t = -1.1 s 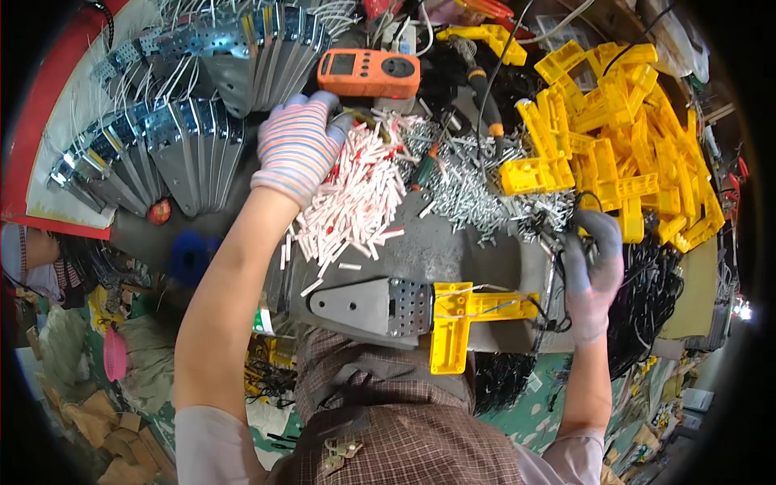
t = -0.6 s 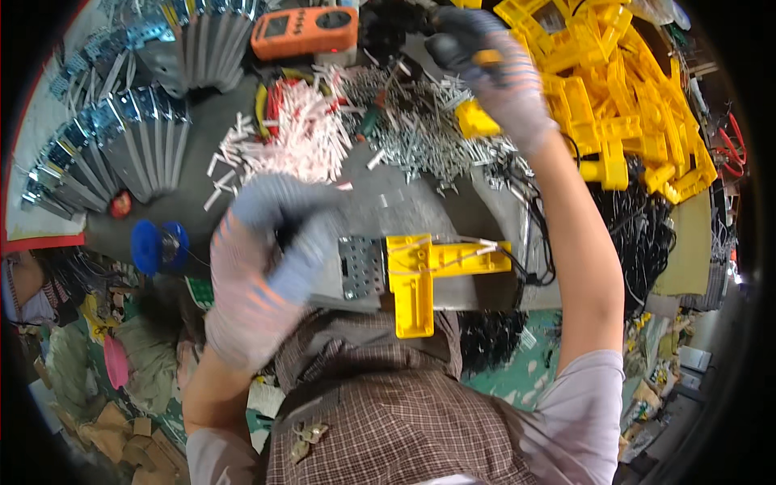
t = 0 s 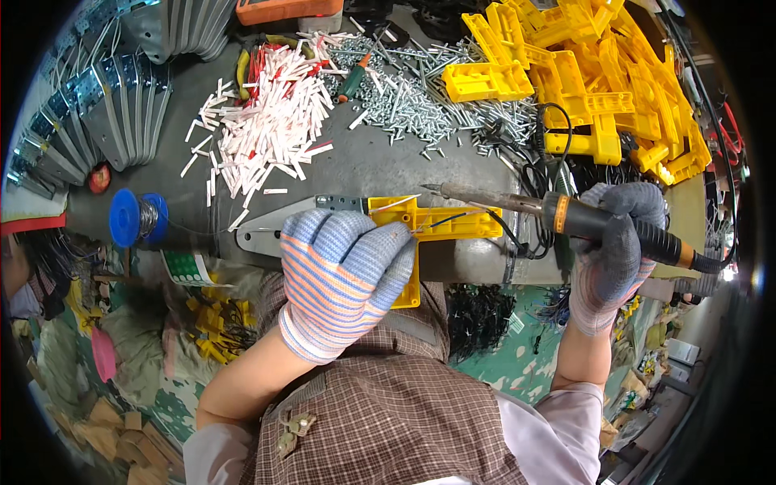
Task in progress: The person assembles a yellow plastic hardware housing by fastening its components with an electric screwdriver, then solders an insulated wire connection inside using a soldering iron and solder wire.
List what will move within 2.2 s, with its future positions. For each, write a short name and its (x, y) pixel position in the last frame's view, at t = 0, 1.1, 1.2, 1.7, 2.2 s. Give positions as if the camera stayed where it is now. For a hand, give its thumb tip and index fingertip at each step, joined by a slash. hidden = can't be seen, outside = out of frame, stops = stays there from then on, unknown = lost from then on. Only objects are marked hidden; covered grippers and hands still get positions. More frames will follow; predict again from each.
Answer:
black and orange soldering iron: (575, 218) (580, 220) (581, 221) (587, 219) (574, 261)
left hand: (398, 250)/(400, 235) (403, 244)/(397, 223) (404, 242)/(398, 222) (401, 245)/(399, 226) (398, 275)/(401, 254)
right hand: (612, 220)/(615, 200) (627, 222)/(626, 199) (626, 225)/(626, 198) (634, 222)/(632, 204) (612, 273)/(624, 231)

